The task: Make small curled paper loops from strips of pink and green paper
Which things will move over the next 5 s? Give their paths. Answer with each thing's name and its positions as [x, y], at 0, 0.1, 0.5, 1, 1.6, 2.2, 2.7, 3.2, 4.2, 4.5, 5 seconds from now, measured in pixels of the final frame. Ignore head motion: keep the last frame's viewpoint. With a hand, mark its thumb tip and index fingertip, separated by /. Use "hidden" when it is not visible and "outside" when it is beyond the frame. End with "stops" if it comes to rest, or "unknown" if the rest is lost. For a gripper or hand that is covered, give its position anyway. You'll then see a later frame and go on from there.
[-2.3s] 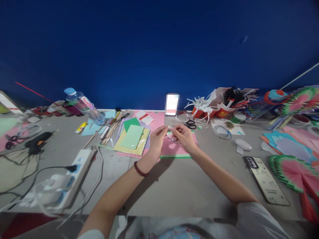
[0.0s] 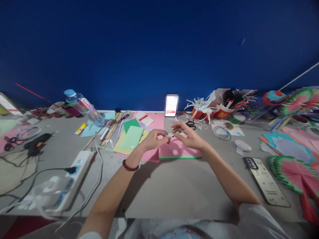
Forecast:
black-handled scissors: [189, 124] [189, 124] [190, 125] [190, 126] [188, 133] [182, 140] [182, 139] [179, 138] stops
thin white tape roll: [176, 130] [177, 129] [182, 122] [182, 119] [172, 115] stops
small pale green paper strip: [169, 135] [170, 135] [169, 132] [166, 129] [159, 123] stops
left hand: [171, 138]/[171, 144] [172, 137]/[171, 144] [169, 130]/[169, 141] [166, 128]/[166, 139] [157, 123]/[159, 133] [158, 124]/[161, 135] [160, 125]/[162, 137] [161, 126]/[163, 137] [160, 127]/[160, 139] stops
right hand: [175, 136]/[171, 127] [176, 136]/[172, 127] [189, 125]/[183, 122] [193, 127]/[190, 126] [194, 137]/[190, 141] [188, 145]/[184, 148] [188, 144]/[183, 147] [184, 144]/[181, 145] [184, 144]/[179, 147] [183, 144]/[179, 147] [181, 144]/[179, 145]

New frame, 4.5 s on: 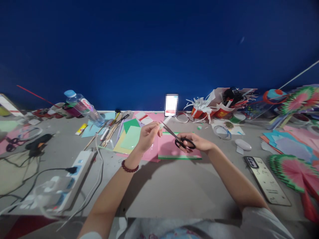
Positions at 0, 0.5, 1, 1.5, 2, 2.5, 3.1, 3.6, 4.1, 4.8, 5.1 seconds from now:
black-handled scissors: [177, 138] [177, 138] [176, 137] [176, 136] [176, 136] [176, 137] [176, 136] [177, 135] [187, 125] [186, 124] [189, 122]
thin white tape roll: [171, 116] [170, 115] [170, 115] [170, 115] [170, 115] [170, 115] [170, 115] [167, 118] [164, 125] [160, 132] [153, 126]
small pale green paper strip: [161, 124] [160, 124] [160, 124] [160, 124] [160, 124] [159, 124] [159, 123] [160, 124] [172, 135] hidden hidden
left hand: [160, 126]/[159, 138] [158, 125]/[159, 138] [158, 125]/[158, 137] [158, 125]/[158, 137] [158, 125]/[158, 137] [158, 125]/[157, 137] [157, 125]/[156, 136] [157, 124]/[157, 135] [169, 135]/[165, 146] [165, 137]/[162, 141] [158, 131]/[158, 135]
right hand: [183, 143]/[179, 146] [181, 143]/[179, 144] [178, 143]/[178, 142] [177, 143]/[178, 142] [177, 142]/[178, 142] [178, 141]/[178, 142] [177, 141]/[178, 142] [181, 140]/[179, 141] [179, 131]/[181, 126] [186, 127]/[187, 123] [193, 126]/[192, 123]

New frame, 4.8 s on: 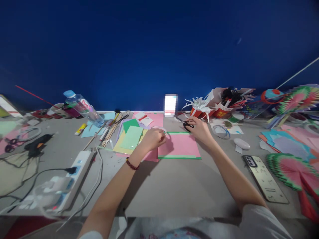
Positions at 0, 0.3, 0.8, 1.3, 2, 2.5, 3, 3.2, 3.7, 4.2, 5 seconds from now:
thin white tape roll: [159, 132] [152, 126] stops
left hand: [165, 136]/[162, 141] [157, 131]/[158, 135] [159, 127]/[157, 127] [170, 132]/[168, 132] [176, 138]/[175, 138] [173, 133]/[171, 135] [174, 134]/[172, 135] [175, 135]/[173, 135] stops
right hand: [185, 126]/[186, 123] [192, 126]/[191, 123] [191, 127]/[189, 125] [178, 129]/[176, 129] [176, 134]/[176, 136] [177, 134]/[173, 134] [179, 133]/[174, 134] [178, 134]/[174, 134] [178, 134]/[174, 134] [178, 135]/[174, 137] [207, 106]/[204, 105]

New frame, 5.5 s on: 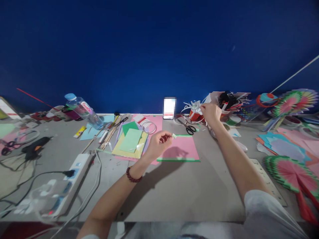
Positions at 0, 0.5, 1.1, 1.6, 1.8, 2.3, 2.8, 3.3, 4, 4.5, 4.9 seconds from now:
left hand: [172, 138]/[173, 138] [169, 137]/[170, 139] [172, 139]/[172, 140] [174, 142]/[175, 142] [173, 141]/[175, 141] [187, 164]/[189, 161] [192, 170]/[192, 165] [192, 171]/[193, 165] [193, 171]/[195, 163] stops
right hand: [202, 107]/[201, 108] [176, 135]/[176, 139] [174, 137]/[175, 139] [176, 137]/[177, 139] [177, 137]/[177, 139] [196, 149]/[197, 152] [199, 156]/[198, 158] [199, 156]/[199, 159] [199, 156]/[199, 159] [199, 156]/[199, 159] [203, 152]/[203, 155]

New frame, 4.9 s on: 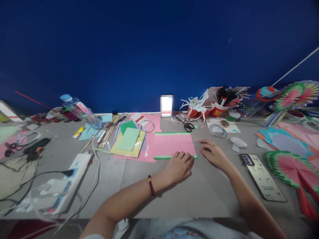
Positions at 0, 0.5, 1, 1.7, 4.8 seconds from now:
pink sheet with green edges: [174, 145] [174, 145] [174, 145] [173, 148] [178, 159]
left hand: [190, 170]/[193, 159] [189, 169]/[192, 160] [188, 167]/[188, 162] [187, 169]/[188, 165] [169, 164]/[173, 158]
right hand: [201, 149]/[201, 152] [197, 153]/[196, 146] [194, 152]/[195, 145] [197, 149]/[195, 143] [193, 149]/[190, 142]

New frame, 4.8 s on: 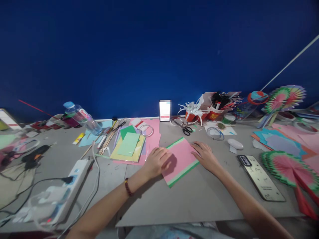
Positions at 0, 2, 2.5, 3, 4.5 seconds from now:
right hand: [193, 152]/[190, 145] [192, 152]/[190, 145] [192, 152]/[190, 145] [191, 152]/[188, 147] [197, 150]/[194, 151]

